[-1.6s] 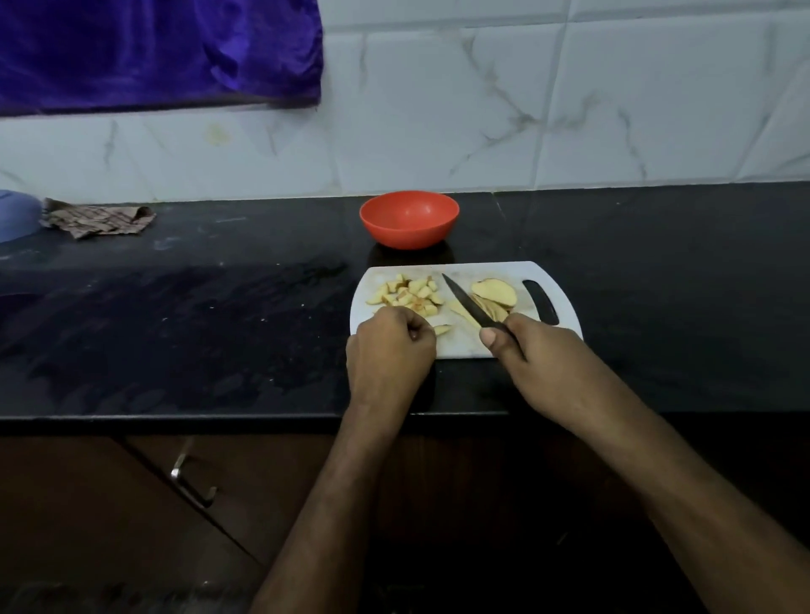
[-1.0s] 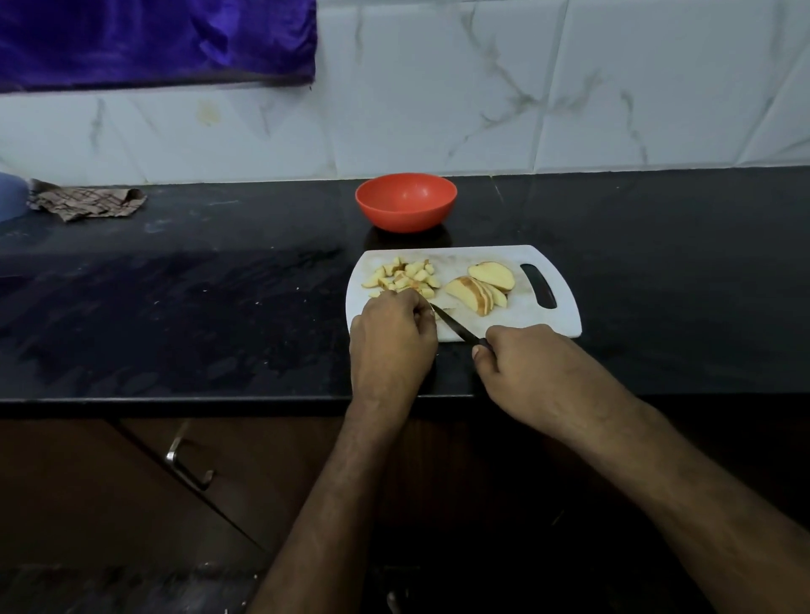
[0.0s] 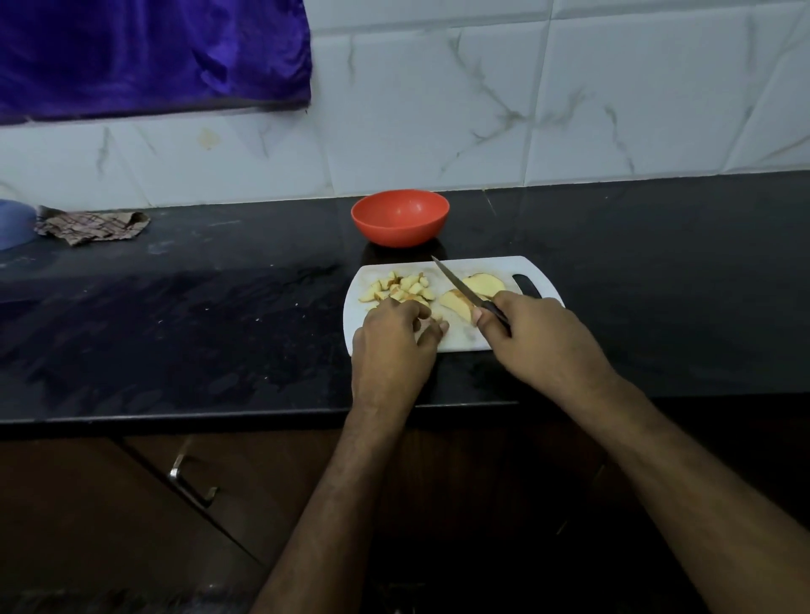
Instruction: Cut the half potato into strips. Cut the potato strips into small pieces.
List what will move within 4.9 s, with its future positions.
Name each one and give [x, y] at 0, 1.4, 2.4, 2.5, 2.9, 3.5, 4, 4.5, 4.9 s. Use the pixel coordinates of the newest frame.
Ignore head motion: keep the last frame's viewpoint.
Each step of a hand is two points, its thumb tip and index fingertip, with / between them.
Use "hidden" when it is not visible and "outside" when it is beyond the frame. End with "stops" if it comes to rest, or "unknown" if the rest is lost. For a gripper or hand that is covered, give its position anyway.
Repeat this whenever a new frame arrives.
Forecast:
black-handled knife: [478, 300] [499, 279] [498, 280] [498, 280] [476, 287] [472, 290] [468, 289] [443, 312] [471, 321]
potato slice: [453, 305] [465, 304] [474, 311] [473, 310] [456, 308] [434, 324] [423, 332] [420, 336] [435, 328]
potato slice: [464, 301] [477, 306] [481, 308] [481, 306] [456, 313] stops
left hand: [443, 315]/[429, 312] [462, 307]/[445, 293] [471, 312]/[459, 308] [467, 308]/[457, 306] [446, 291]/[449, 294] [424, 303]/[428, 311] [421, 332]/[419, 315] [412, 338]/[419, 317] [452, 335]/[429, 314]
right hand: [477, 305]/[496, 327] [495, 290]/[517, 322] [489, 299]/[503, 312] [491, 300]/[504, 311] [470, 309]/[491, 312] [467, 304]/[484, 310] [475, 296]/[474, 295] [449, 306]/[447, 326] [476, 325]/[467, 330]

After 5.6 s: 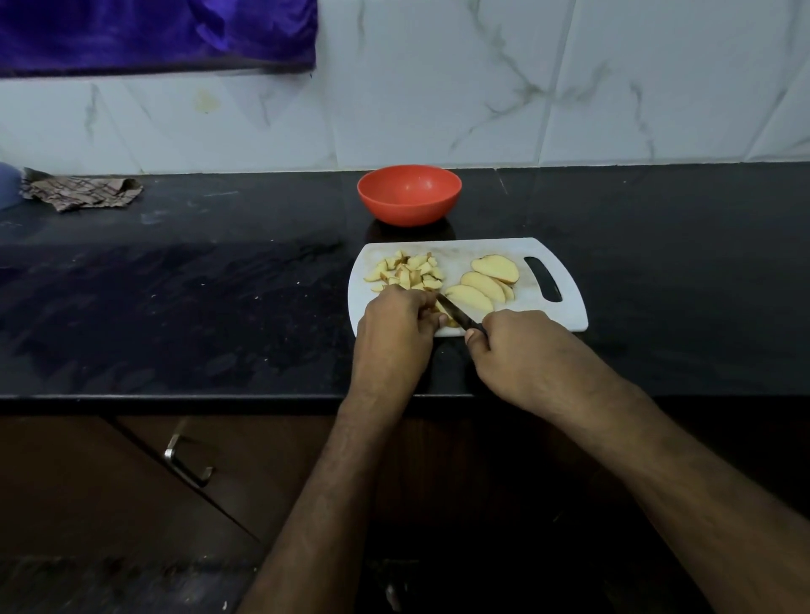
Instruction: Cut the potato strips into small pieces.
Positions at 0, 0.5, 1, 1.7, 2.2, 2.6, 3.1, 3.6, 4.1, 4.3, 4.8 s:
black-handled knife: [468, 324] [462, 319] [473, 337] [487, 343] [456, 320] [456, 319] [497, 309] [492, 315] [485, 324] [481, 326] [472, 335]
potato slice: [444, 311] [443, 313] [444, 309] [451, 307] [454, 311] [456, 313] [460, 317] [439, 309] [444, 307] [434, 308] [441, 312]
left hand: [442, 307]/[436, 286] [440, 308]/[437, 306] [442, 304]/[435, 283] [419, 306]/[414, 298] [411, 308]/[410, 297] [399, 301]/[393, 282] [489, 320]/[452, 283] [432, 326]/[438, 299] [432, 304]/[432, 297] [434, 306]/[423, 289] [430, 303]/[428, 298]
right hand: [466, 324]/[485, 346] [465, 332]/[476, 341] [476, 349]/[493, 362] [486, 354]/[507, 376] [464, 341]/[475, 345] [465, 336]/[478, 345] [496, 311]/[511, 332] [492, 318]/[511, 338] [485, 326]/[507, 345] [476, 327]/[494, 345] [474, 339]/[486, 341]

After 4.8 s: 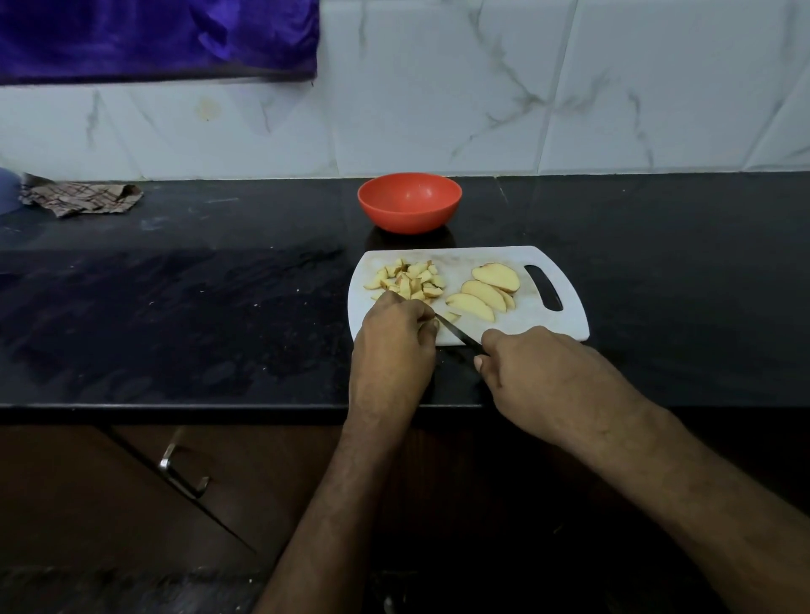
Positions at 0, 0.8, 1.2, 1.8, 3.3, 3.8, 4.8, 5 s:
black-handled knife: [473, 344] [478, 348] [468, 342] [453, 339] [445, 291] [436, 299] [431, 289] [434, 284]
potato slice: [442, 320] [431, 318] [432, 321] [432, 319] [423, 323] [432, 319] hidden hidden
left hand: [430, 312]/[429, 307] [435, 314]/[421, 300] [423, 327]/[421, 304] [420, 323]/[421, 314] [423, 325]/[421, 309] [440, 324]/[426, 306] [424, 315]/[422, 304] [419, 310]/[418, 299]
right hand: [475, 348]/[487, 350] [482, 358]/[497, 372] [469, 350]/[487, 367] [455, 347]/[474, 360] [434, 324]/[442, 295] [435, 325]/[436, 299] [435, 302]/[443, 298] [447, 300]/[444, 294]

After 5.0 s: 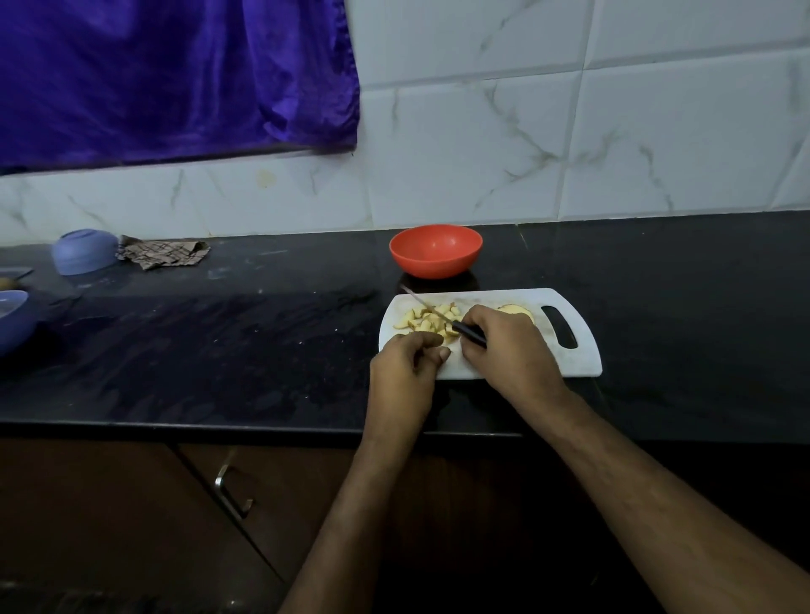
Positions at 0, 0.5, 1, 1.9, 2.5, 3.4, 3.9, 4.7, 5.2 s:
black-handled knife: [454, 324] [456, 274] [457, 277] [490, 361] [484, 369] [469, 367] [460, 370] [473, 322] [462, 319]
thin potato strip: hidden [435, 352] [431, 351] [462, 354] [464, 354] [445, 358] [447, 359] hidden hidden
left hand: [440, 347]/[440, 337] [420, 314]/[424, 293] [419, 353]/[416, 342] [450, 353]/[454, 348] [455, 350]/[454, 348] [439, 358]/[439, 354] [440, 355]/[440, 359] [426, 349]/[434, 345] [439, 346]/[436, 342]
right hand: [466, 338]/[464, 333] [451, 289]/[456, 297] [454, 297]/[456, 296] [490, 366]/[504, 377] [486, 374]/[499, 383] [468, 370]/[482, 388] [462, 383]/[474, 383] [465, 355]/[470, 342] [450, 349]/[458, 335]

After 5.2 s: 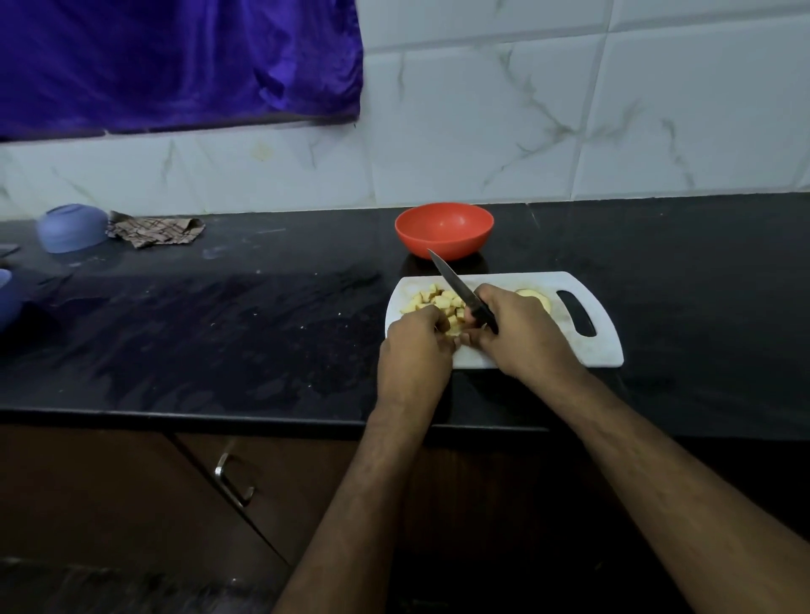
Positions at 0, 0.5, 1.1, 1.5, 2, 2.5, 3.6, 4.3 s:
black-handled knife: [475, 304] [487, 272] [522, 302] [518, 307] [542, 313] [519, 348] [520, 368] [525, 314]
potato slice: hidden hidden [497, 327] [491, 349] [494, 344] [498, 334] [503, 335] [498, 342]
left hand: [450, 333]/[446, 328] [445, 315]/[443, 316] [471, 313]/[469, 300] [495, 351]/[487, 322] [483, 351]/[484, 325] [504, 333]/[492, 320] [496, 333]/[494, 315] [492, 326]/[489, 335]
right hand: [461, 335]/[471, 321] [468, 299]/[482, 293] [513, 327]/[522, 313] [511, 349]/[516, 331] [523, 320]/[541, 332] [528, 352]/[532, 370] [539, 393]/[530, 406] [516, 320]/[514, 332]

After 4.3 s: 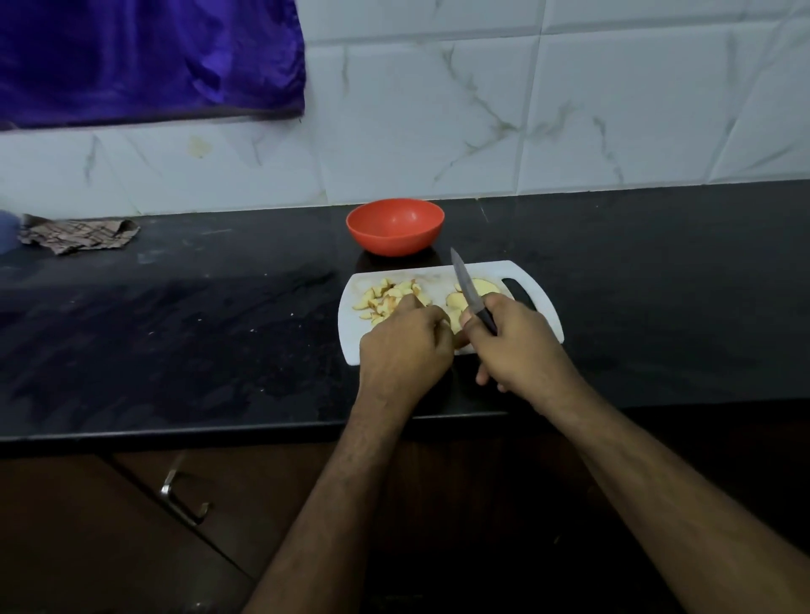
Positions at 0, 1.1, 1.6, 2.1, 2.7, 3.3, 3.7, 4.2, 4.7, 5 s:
black-handled knife: [476, 304] [474, 342] [467, 339] [464, 339] [479, 351] [461, 344] [452, 343] [450, 345] [440, 344] [429, 355]
potato slice: [452, 333] [433, 330] [430, 329] [431, 329] [435, 335] [430, 339] [429, 341] [418, 339] [417, 342] [413, 347]
left hand: [446, 318]/[443, 326] [442, 328]/[433, 317] [438, 325]/[434, 322] [437, 327]/[433, 322] [436, 333]/[422, 322] [426, 343]/[429, 324] [409, 334]/[420, 324] [392, 328]/[397, 327] [405, 341]/[402, 331] [406, 342]/[409, 334]
right hand: [468, 310]/[467, 321] [473, 343]/[486, 363] [471, 337]/[484, 354] [473, 339]/[479, 352] [490, 358]/[500, 378] [469, 347]/[479, 358] [464, 346]/[470, 354] [470, 359]/[470, 353] [439, 349]/[453, 363] [431, 370]/[443, 372]

